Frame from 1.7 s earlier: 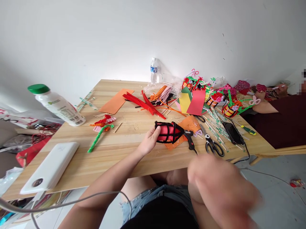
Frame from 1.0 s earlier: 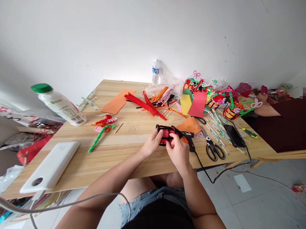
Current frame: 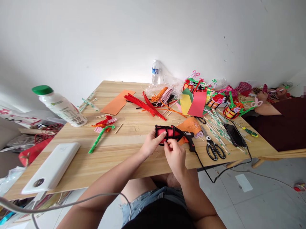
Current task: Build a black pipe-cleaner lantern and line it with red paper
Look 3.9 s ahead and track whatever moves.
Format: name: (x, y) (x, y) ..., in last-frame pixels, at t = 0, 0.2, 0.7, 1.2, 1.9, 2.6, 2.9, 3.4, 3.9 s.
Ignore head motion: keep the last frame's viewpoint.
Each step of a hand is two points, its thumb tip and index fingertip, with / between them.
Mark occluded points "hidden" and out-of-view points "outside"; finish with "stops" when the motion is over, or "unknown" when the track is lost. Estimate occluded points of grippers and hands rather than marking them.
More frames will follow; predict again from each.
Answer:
black pipe-cleaner lantern with red paper: (168, 134) (168, 134) (168, 135) (168, 135) (166, 138) (167, 138) (165, 137) (161, 135) (162, 135)
black hot glue gun: (189, 138) (189, 138) (189, 138) (189, 138) (189, 138) (189, 137) (189, 136) (190, 136) (205, 129)
left hand: (166, 132)/(165, 132) (167, 132)/(165, 132) (167, 132)/(165, 131) (167, 132)/(165, 132) (164, 127)/(165, 131) (167, 137)/(167, 130) (162, 131)/(163, 130) (156, 129)/(157, 128) (158, 130)/(158, 129)
right hand: (167, 142)/(166, 143) (168, 142)/(166, 141) (167, 142)/(165, 142) (167, 142)/(164, 143) (181, 135)/(178, 133) (186, 134)/(184, 132) (188, 139)/(192, 138) (190, 142)/(189, 140) (203, 135)/(203, 133)

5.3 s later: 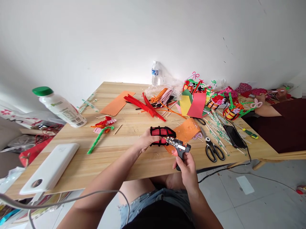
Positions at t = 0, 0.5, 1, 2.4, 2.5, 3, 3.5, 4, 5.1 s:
black hot glue gun: (179, 148) (178, 148) (178, 148) (183, 153) (183, 153) (180, 149) (179, 147) (180, 149) (202, 143)
left hand: (164, 139)/(165, 131) (159, 135)/(162, 130) (158, 135)/(161, 130) (155, 133)/(161, 128) stops
right hand: (177, 156)/(177, 153) (175, 155)/(177, 153) (175, 155)/(177, 153) (180, 162)/(181, 155) (181, 162)/(181, 155) (179, 156)/(178, 155) (177, 155)/(177, 154) (177, 156)/(177, 156) (198, 150)/(199, 149)

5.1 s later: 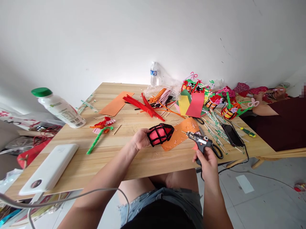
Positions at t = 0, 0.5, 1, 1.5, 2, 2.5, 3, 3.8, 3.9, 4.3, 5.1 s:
black hot glue gun: (200, 142) (189, 132) stops
left hand: (153, 133)/(159, 129) (153, 130)/(159, 128) (158, 133)/(160, 128) (162, 137)/(163, 128) (162, 138)/(165, 127) (162, 138)/(165, 127) (162, 138)/(164, 128) (162, 133)/(162, 129) (162, 132)/(161, 130) (162, 138)/(162, 128) (163, 139)/(163, 131)
right hand: (196, 149)/(197, 148) (190, 135)/(191, 133) (179, 134)/(177, 130) (180, 135)/(178, 132) (182, 135)/(179, 131) (182, 135)/(179, 132) (181, 135)/(179, 132) (180, 135)/(179, 130) (179, 136)/(179, 130) (179, 135)/(179, 130) (171, 138)/(176, 129)

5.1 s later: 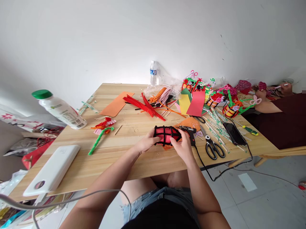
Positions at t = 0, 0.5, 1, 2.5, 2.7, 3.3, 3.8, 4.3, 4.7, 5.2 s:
left hand: (164, 138)/(163, 131) (164, 138)/(163, 131) (164, 139)/(164, 130) (165, 141)/(166, 131) (165, 142)/(165, 130) (162, 135)/(165, 130) (163, 139)/(168, 129) (165, 145)/(168, 135) (160, 135)/(165, 134) (161, 136)/(166, 134)
right hand: (172, 138)/(177, 129) (171, 139)/(176, 129) (172, 137)/(176, 128) (173, 134)/(177, 128) (178, 133)/(179, 127) (182, 136)/(183, 130) (182, 136)/(183, 131) (184, 139)/(184, 134) (186, 142)/(184, 142) (186, 141)/(183, 144)

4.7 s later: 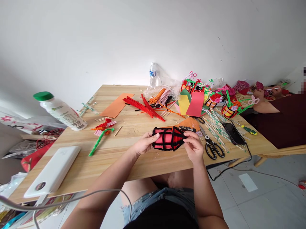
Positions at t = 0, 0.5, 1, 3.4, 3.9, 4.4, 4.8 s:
black pipe-cleaner lantern with red paper: (168, 139) (168, 139) (169, 138) (146, 119) stops
left hand: (160, 135)/(165, 134) (161, 136)/(166, 134) (159, 132)/(166, 133) (148, 128)/(137, 112) unknown
right hand: (186, 142)/(183, 141) (185, 141)/(183, 144) (187, 141)/(185, 144) (157, 119)/(153, 119) (155, 119)/(152, 120) (157, 120)/(154, 121) (148, 110)/(141, 108)

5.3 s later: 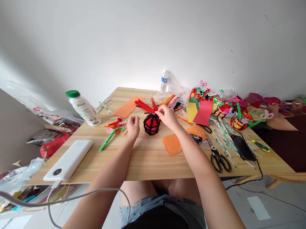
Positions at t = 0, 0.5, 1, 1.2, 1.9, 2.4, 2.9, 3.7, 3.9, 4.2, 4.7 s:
black hot glue gun: (197, 139) (197, 139) (197, 139) (197, 139) (205, 137) (203, 135) (205, 137) stops
glue-spotted orange paper sheet: (178, 142) (187, 137) (185, 139) (194, 134) stops
green twisted pipe cleaner: (109, 137) (109, 137) (109, 137) (109, 137) (109, 137) (109, 137) (116, 141) (133, 148) stops
red zigzag pipe cleaner: (117, 123) (117, 123) (117, 123) (117, 123) (117, 123) (117, 123) (128, 125) (160, 142) (166, 136) (171, 133) (166, 134)
pink zigzag pipe cleaner: (122, 123) (122, 123) (122, 123) (122, 123) (122, 123) (122, 123) (135, 131) (157, 147) (163, 140) (168, 141) (170, 145)
left hand: (137, 116)/(138, 119) (150, 122)/(150, 116) (149, 121)/(148, 117) (146, 121)/(146, 115) (173, 148)/(175, 147) (147, 120)/(150, 122) (131, 135)/(135, 130) (151, 137)/(153, 140) (150, 124)/(153, 127) (154, 124)/(157, 127) (166, 136)/(165, 136)
right hand: (156, 112)/(157, 113) (163, 145)/(163, 146) (169, 148)/(167, 152) (184, 145)/(183, 146) (205, 144)/(206, 144) (204, 141)/(206, 143) (188, 144)/(188, 147) (163, 142)/(158, 138) (168, 137)/(164, 135) (172, 134)/(169, 132) (166, 136)/(165, 134)

